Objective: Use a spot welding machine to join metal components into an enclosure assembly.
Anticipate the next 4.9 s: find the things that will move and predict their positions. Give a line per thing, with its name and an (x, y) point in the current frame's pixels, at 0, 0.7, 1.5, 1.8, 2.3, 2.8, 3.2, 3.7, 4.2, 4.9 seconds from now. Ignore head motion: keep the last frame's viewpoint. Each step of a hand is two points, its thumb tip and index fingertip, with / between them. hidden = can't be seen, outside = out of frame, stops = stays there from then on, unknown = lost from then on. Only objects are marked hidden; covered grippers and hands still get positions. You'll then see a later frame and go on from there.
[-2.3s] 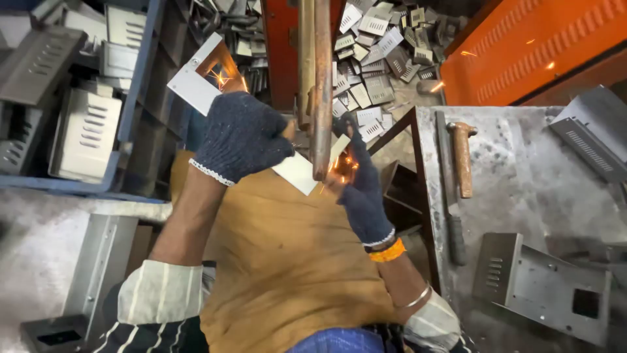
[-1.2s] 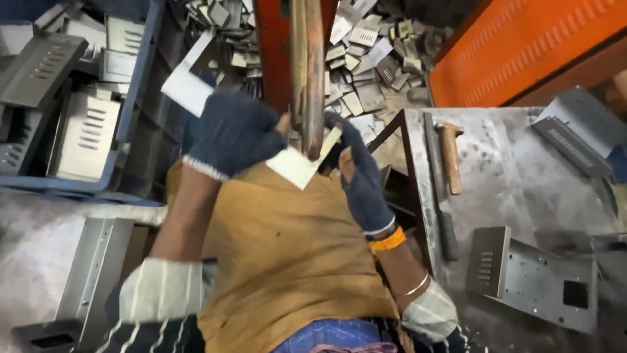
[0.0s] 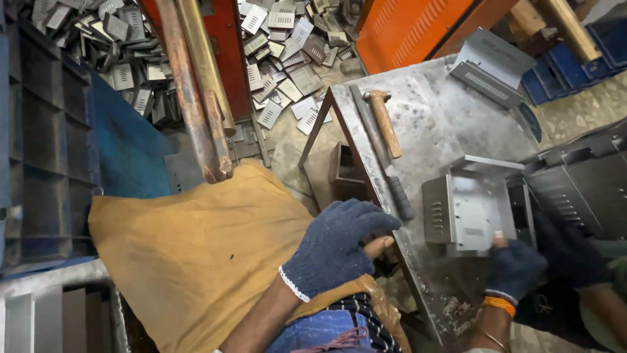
folded metal enclosure with window cutout: (477, 208) (427, 144) (414, 156) stops
folded metal enclosure with window cutout: (39, 322) (39, 322) outside outside outside outside outside outside (275, 92) (233, 159)
small louvered metal panel: outside outside outside outside outside outside outside outside (20, 223) (216, 205)
left hand: (388, 244)/(393, 225) (362, 231)/(365, 215) outside outside outside outside outside outside (2, 207)/(58, 200) (177, 206)/(214, 183)
right hand: (498, 231)/(499, 245) (442, 161)/(450, 171) outside/(102, 352) outside (63, 280)/(98, 238) (114, 262)/(144, 243) (93, 263)/(125, 234) (13, 262)/(49, 208) (314, 118)/(313, 88) (261, 200)/(268, 174)

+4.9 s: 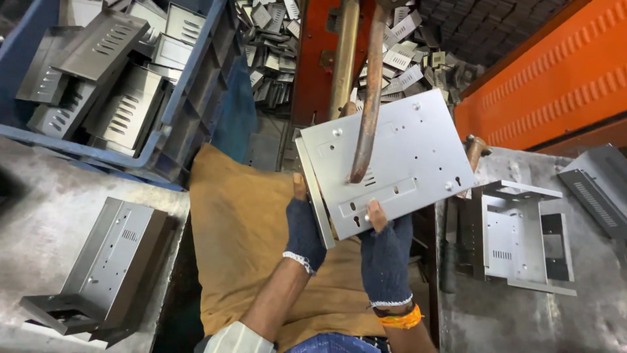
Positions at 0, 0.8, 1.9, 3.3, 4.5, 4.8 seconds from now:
folded metal enclosure with window cutout: (387, 162) (389, 126) (398, 110) (409, 121) (388, 105) (368, 109)
small louvered metal panel: (313, 191) (324, 156) hidden hidden hidden hidden
left hand: (294, 177)/(323, 172) (346, 188)/(308, 131) (351, 166)/(337, 129) (333, 173)/(341, 163) (343, 183)/(329, 144) (316, 184)/(305, 156)
right hand: (375, 205)/(383, 186) (385, 172)/(390, 154) (390, 155)/(403, 128) (415, 163)/(433, 132) (420, 130)/(416, 103) (402, 134)/(403, 106)

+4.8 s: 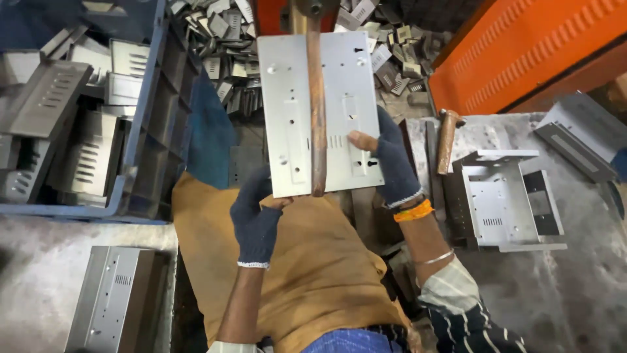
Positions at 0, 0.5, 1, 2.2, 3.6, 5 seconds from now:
folded metal enclosure with window cutout: (319, 114) (284, 116) (329, 164) (378, 153) (253, 143) (396, 266)
left hand: (286, 197)/(270, 171) (235, 193)/(229, 178) (296, 191)/(276, 182) (311, 182)/(295, 133) (299, 148)/(275, 156) (445, 280)/(429, 280)
right hand: (355, 134)/(353, 105) (321, 139)/(323, 112) (376, 169)/(389, 141) (334, 168)/(342, 168) (322, 187)/(339, 138) (469, 209)/(452, 215)

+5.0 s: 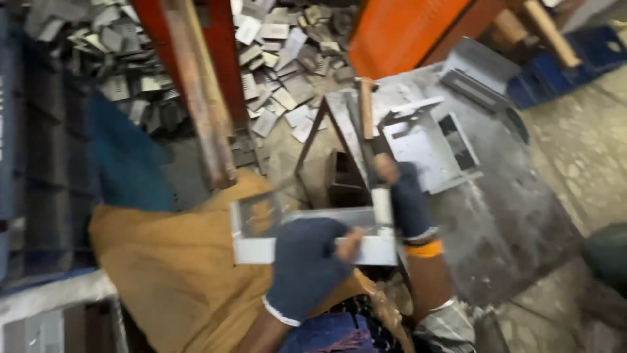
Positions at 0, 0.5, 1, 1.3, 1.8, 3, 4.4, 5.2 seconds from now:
folded metal enclosure with window cutout: (313, 235) (466, 118) (432, 142) stops
folded metal enclosure with window cutout: (44, 331) (44, 331) (44, 331) outside outside (184, 148) (41, 197) (72, 100)
small louvered metal panel: outside outside outside outside outside (137, 241) (202, 199) (186, 145)
left hand: (361, 233)/(350, 238) (363, 204)/(359, 197) (224, 220)/(226, 202) (92, 345)/outside outside (118, 252)/(148, 230) (231, 219)/(179, 173) (215, 162)/(173, 126)
right hand: (384, 162)/(373, 172) (415, 130)/(427, 131) (337, 160)/(343, 148) (170, 304)/(160, 292) outside (292, 139)/(291, 121) (268, 186)/(269, 159) (254, 141)/(252, 122)

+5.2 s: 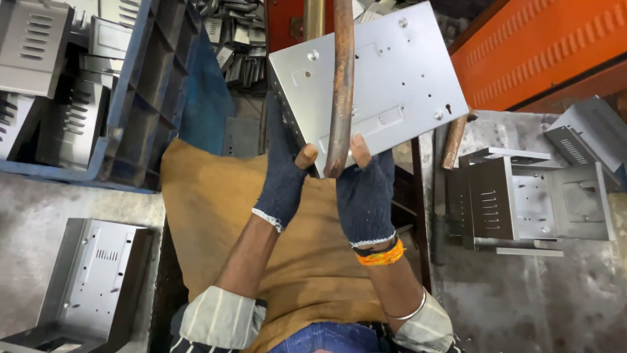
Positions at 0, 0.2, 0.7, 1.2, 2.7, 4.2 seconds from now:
folded metal enclosure with window cutout: (367, 88) (366, 87) (364, 88) (371, 110) (352, 93) (351, 150)
left hand: (318, 148)/(279, 93) (314, 152)/(272, 97) (291, 147)/(273, 101) (289, 160)/(304, 128) (315, 174)/(290, 129) (310, 148)/(293, 103)
right hand: (360, 140)/(360, 117) (359, 139)/(361, 115) (355, 142)/(367, 108) (417, 144)/(400, 125) (397, 111)/(392, 87) (345, 124)/(355, 148)

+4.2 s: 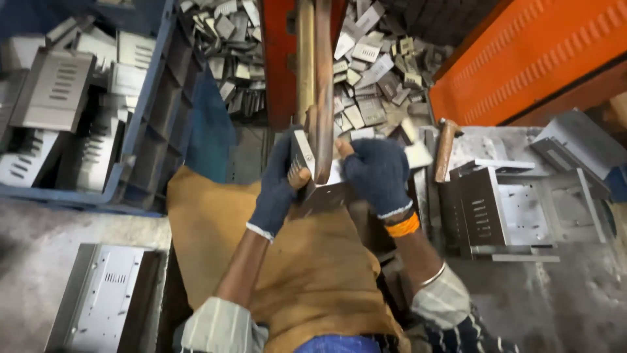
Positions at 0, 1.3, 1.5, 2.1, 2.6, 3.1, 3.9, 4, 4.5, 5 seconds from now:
folded metal enclosure with window cutout: (348, 172) (308, 216) (296, 218) (253, 149) (257, 144) (251, 191) (526, 200) stops
folded metal enclosure with window cutout: (103, 299) (103, 299) (103, 299) (103, 299) (103, 299) (103, 299) (103, 299) (103, 299) (93, 319) (85, 287)
left hand: (309, 170)/(293, 131) (214, 233)/(245, 204) (267, 217)/(265, 235) (313, 158)/(279, 164) (316, 158)/(292, 161) (314, 202)/(296, 209) (392, 249)/(394, 244) (320, 227)/(326, 218) (134, 313)/(126, 316) (38, 288)/outside
right hand: (339, 148)/(350, 168) (360, 214)/(362, 224) (381, 215)/(379, 195) (320, 190)/(342, 142) (349, 178)/(344, 139) (360, 179)/(340, 170) (585, 239)/(580, 254) (580, 232)/(577, 247) (213, 299)/(213, 293) (183, 281)/(181, 253)

